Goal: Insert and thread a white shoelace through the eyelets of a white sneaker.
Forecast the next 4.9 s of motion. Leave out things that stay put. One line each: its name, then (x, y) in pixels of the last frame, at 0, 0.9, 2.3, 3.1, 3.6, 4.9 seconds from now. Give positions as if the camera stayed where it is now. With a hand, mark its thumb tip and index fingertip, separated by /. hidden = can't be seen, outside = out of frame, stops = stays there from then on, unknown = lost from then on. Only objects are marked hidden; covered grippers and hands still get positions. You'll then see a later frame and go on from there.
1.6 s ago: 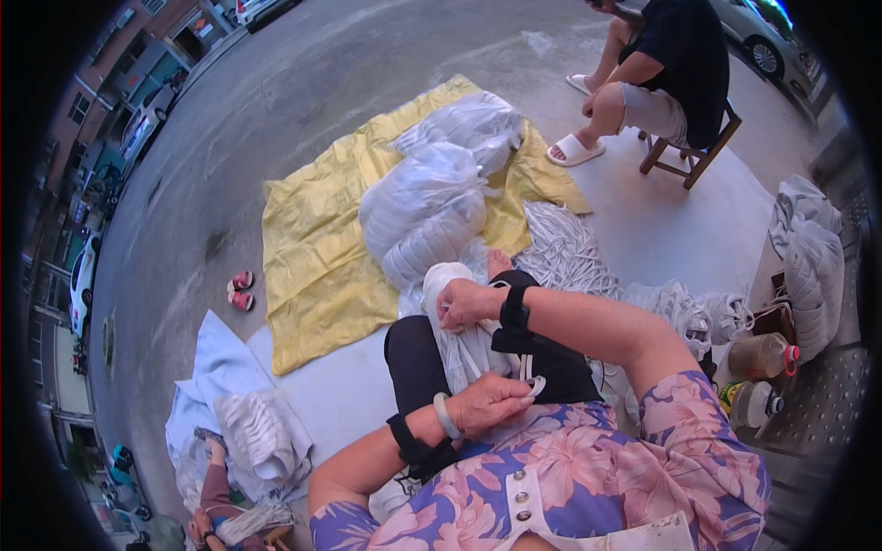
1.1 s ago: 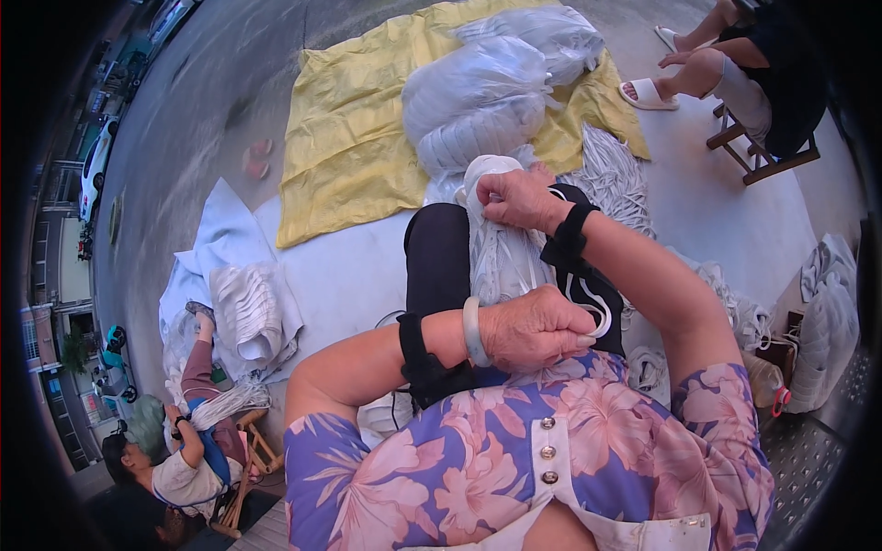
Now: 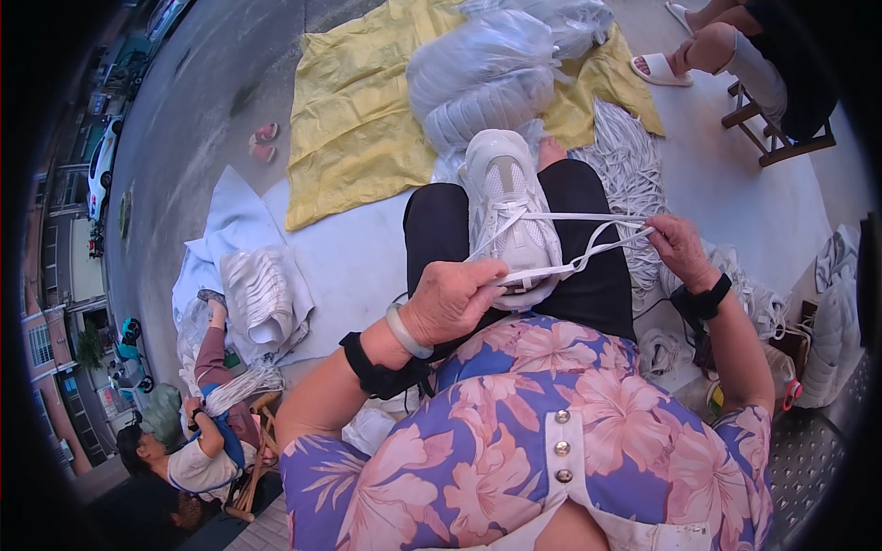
white shoelace: (565, 220) (518, 220) (534, 211) (529, 205) (517, 206) (506, 209)
left hand: (495, 287)/(501, 272) (462, 250)/(469, 233) (146, 298)/(155, 309) (526, 234)/(528, 232) (464, 201)/(471, 209) (488, 203)/(485, 199)
right hand: (647, 237)/(647, 237) (588, 238)/(593, 235) (812, 219)/(808, 230) (552, 199)/(548, 197) (547, 209)/(545, 205) (529, 221)/(521, 204)

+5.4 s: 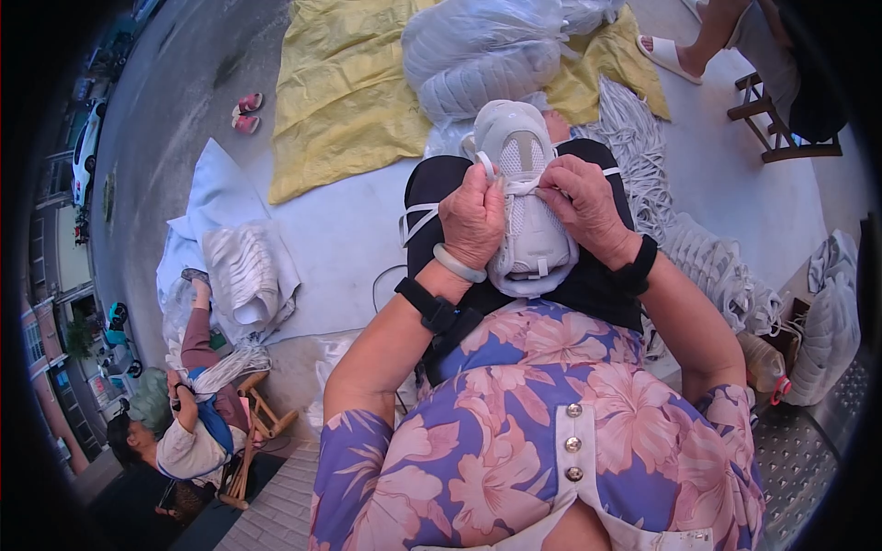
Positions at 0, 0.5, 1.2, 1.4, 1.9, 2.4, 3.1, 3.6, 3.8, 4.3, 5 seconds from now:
white shoelace: (520, 187) (516, 189) (498, 198) (499, 193) (531, 195) (535, 195) (521, 192) (522, 200) (526, 199) (541, 191) (540, 195)
left hand: (498, 182)/(494, 173) (515, 209)/(485, 180) (490, 212)/(498, 186) (490, 208)/(499, 179) (499, 211)/(494, 189) (506, 195)/(506, 186) (458, 168)/(470, 151) (479, 196)/(486, 183) (486, 199)/(490, 186) (531, 197)/(531, 188) (531, 208)/(530, 191)
right hand: (545, 193)/(548, 186) (549, 197)/(544, 187) (510, 209)/(510, 193) (524, 207)/(522, 196) (707, 277)/(709, 269) (576, 227)/(571, 212) (610, 252)/(611, 247) (722, 288)/(722, 280) (705, 301)/(709, 290) (535, 232)/(549, 181) (550, 208)/(552, 197)

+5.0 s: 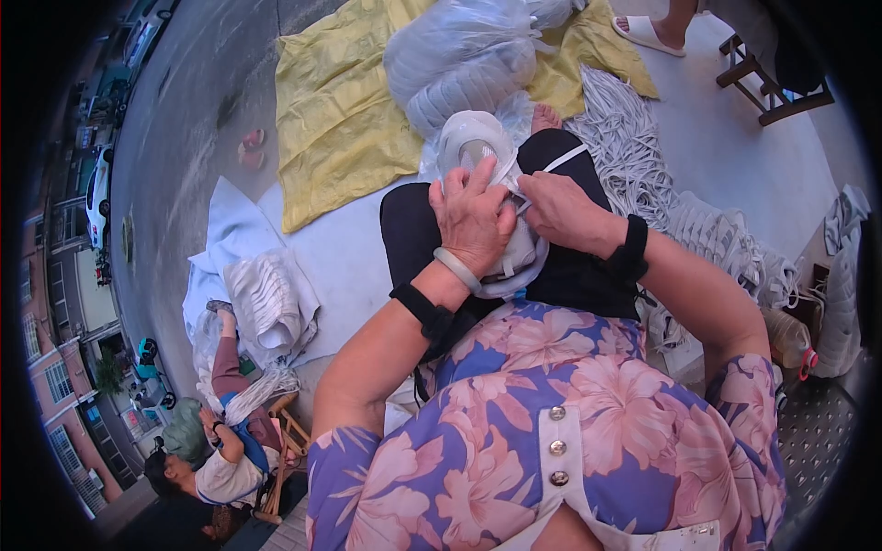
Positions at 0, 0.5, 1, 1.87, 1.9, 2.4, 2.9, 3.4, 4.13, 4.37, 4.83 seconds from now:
white shoelace: (515, 196) (516, 196) (498, 192) (493, 199) (494, 200) (497, 196) (500, 196) (491, 198) (490, 208) (490, 202) (485, 200)
left hand: (508, 210)/(505, 193) (510, 205)/(508, 194) (382, 249)/(381, 251) (465, 224)/(462, 206) (468, 223)/(465, 204) (482, 222)/(492, 198) (477, 216)/(485, 193) (390, 260)/(401, 249) (340, 304)/(344, 300) (310, 308)/(310, 304) (220, 370)/(224, 367)
right hand: (527, 206)/(528, 195) (532, 207)/(519, 200) (542, 207)/(523, 185) (529, 178)/(524, 145) (530, 179)/(523, 150) (519, 193)/(530, 194) (520, 188)/(537, 193) (506, 179)/(526, 194) (563, 223)/(562, 219) (640, 205)/(634, 198) (807, 197)/(808, 186)

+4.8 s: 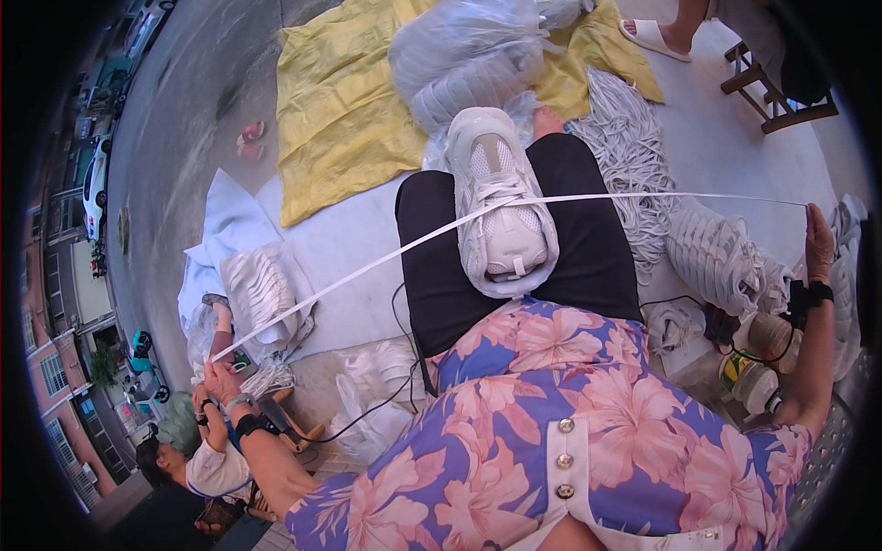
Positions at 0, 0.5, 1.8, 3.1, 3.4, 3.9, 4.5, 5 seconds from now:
white shoelace: (499, 198) (506, 198) (514, 192) (489, 188) (489, 189) (483, 200) (520, 200) (515, 197)
left hand: (214, 362)/(218, 359) (348, 274)/(353, 295) (501, 215)/(499, 214) (484, 192)/(470, 186) (506, 234)/(479, 194) (482, 223)/(482, 200) (492, 201)/(484, 178) (477, 194)/(481, 186)
right hand: (809, 212)/(811, 201) (679, 223)/(675, 231) (547, 184)/(549, 183) (520, 216)/(504, 194) (518, 209)/(508, 198) (504, 216)/(500, 213) (671, 268)/(674, 259) (565, 232)/(564, 216)

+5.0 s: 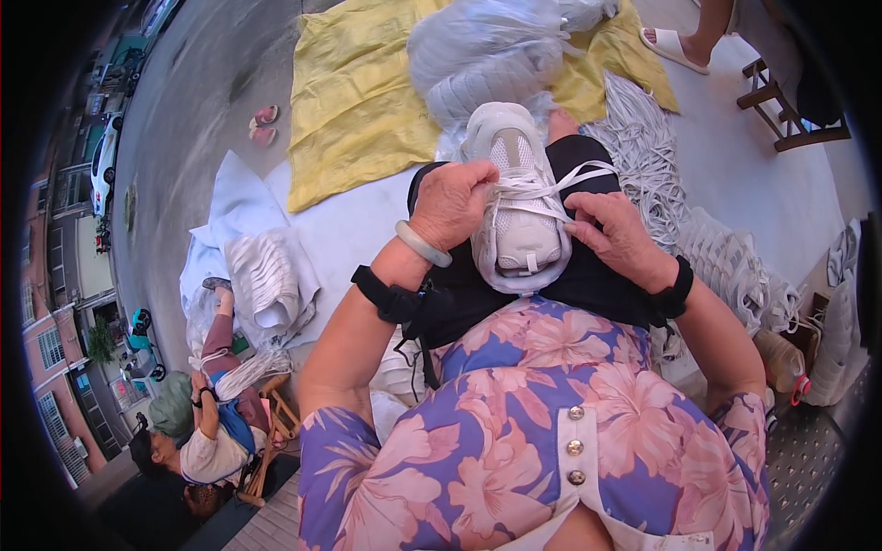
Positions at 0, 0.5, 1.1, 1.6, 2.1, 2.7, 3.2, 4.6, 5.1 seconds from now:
left hand: (488, 189)/(492, 182) (460, 180)/(460, 176) (445, 203)/(456, 193) (435, 182)/(440, 167) (451, 183)/(455, 183) (486, 201)/(476, 212) (488, 203)/(483, 201) (503, 217)/(501, 217) (333, 308)/(327, 303)
right hand: (573, 232)/(573, 217) (565, 224)/(565, 218) (546, 232)/(537, 205) (562, 212)/(559, 205) (722, 260)/(718, 267) (736, 277)/(733, 284) (689, 296)/(692, 287) (553, 222)/(555, 178) (554, 204)/(567, 161)

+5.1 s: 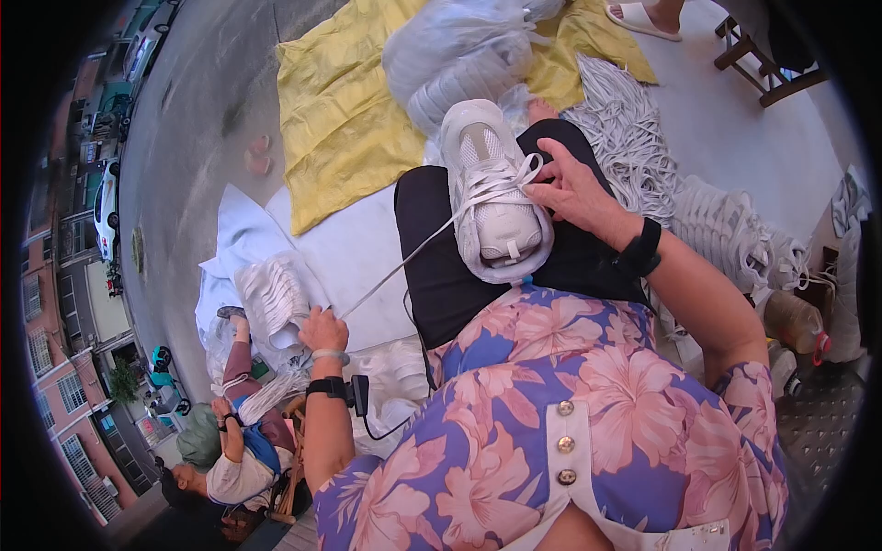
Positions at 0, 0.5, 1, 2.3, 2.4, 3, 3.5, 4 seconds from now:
left hand: (339, 321)/(333, 318) (469, 211)/(460, 204) (464, 223)/(454, 229) (330, 277)/(327, 278) (313, 288)/(311, 291) (379, 279)/(383, 300) (439, 175)/(450, 185) (429, 191)/(438, 202)
right hand: (530, 191)/(539, 147) (556, 161)/(559, 160) (544, 173)/(539, 169) (700, 163)/(697, 155) (734, 162)/(732, 153) (674, 205)/(671, 215) (529, 155)/(529, 169) (543, 168)/(547, 177)

